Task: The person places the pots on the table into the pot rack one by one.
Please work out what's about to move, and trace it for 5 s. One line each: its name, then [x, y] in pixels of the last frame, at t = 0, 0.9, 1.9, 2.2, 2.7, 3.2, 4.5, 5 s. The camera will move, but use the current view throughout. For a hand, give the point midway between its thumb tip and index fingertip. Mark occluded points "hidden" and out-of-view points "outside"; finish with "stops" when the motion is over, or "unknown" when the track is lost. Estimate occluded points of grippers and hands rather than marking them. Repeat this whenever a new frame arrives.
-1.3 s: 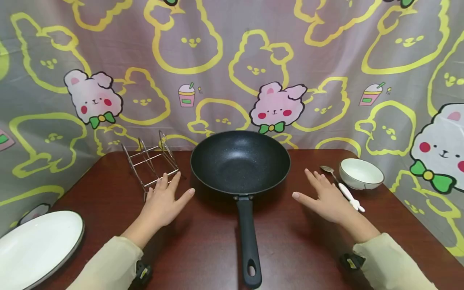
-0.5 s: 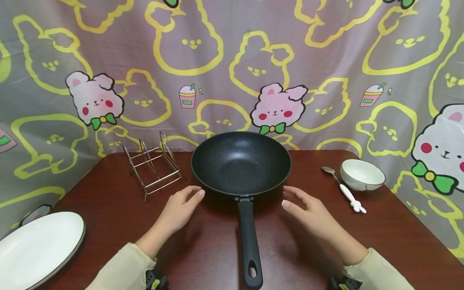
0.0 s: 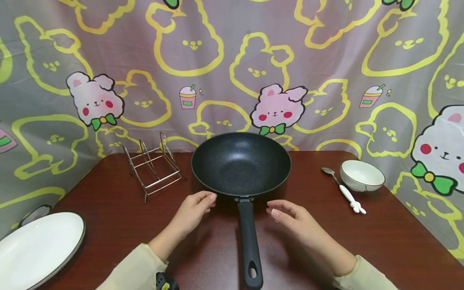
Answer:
black wok with long handle: [241, 168] [241, 168] [242, 168] [241, 169] [241, 168] [242, 168] [239, 164] [237, 160]
left hand: [215, 198] [236, 203] [251, 205] [251, 206] [251, 206] [253, 206] [248, 205] [246, 202]
right hand: [270, 209] [254, 218] [242, 223] [242, 226] [242, 227] [244, 229] [241, 233] [240, 232]

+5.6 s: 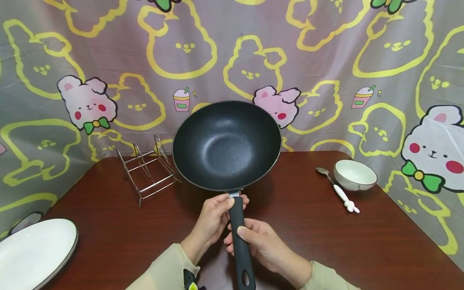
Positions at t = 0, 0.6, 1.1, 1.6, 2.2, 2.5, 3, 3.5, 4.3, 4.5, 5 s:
black wok with long handle: [228, 151] [217, 140] [210, 127] [205, 118] [189, 108] [176, 103] [153, 98] [137, 101] [128, 110] [126, 113] [123, 120]
left hand: [239, 198] [232, 192] [225, 184] [221, 179] [216, 181] [207, 176] [193, 171] [181, 171] [172, 176] [172, 178] [170, 181]
right hand: [233, 231] [230, 221] [220, 218] [212, 214] [206, 213] [200, 208] [192, 204] [182, 203] [173, 209] stops

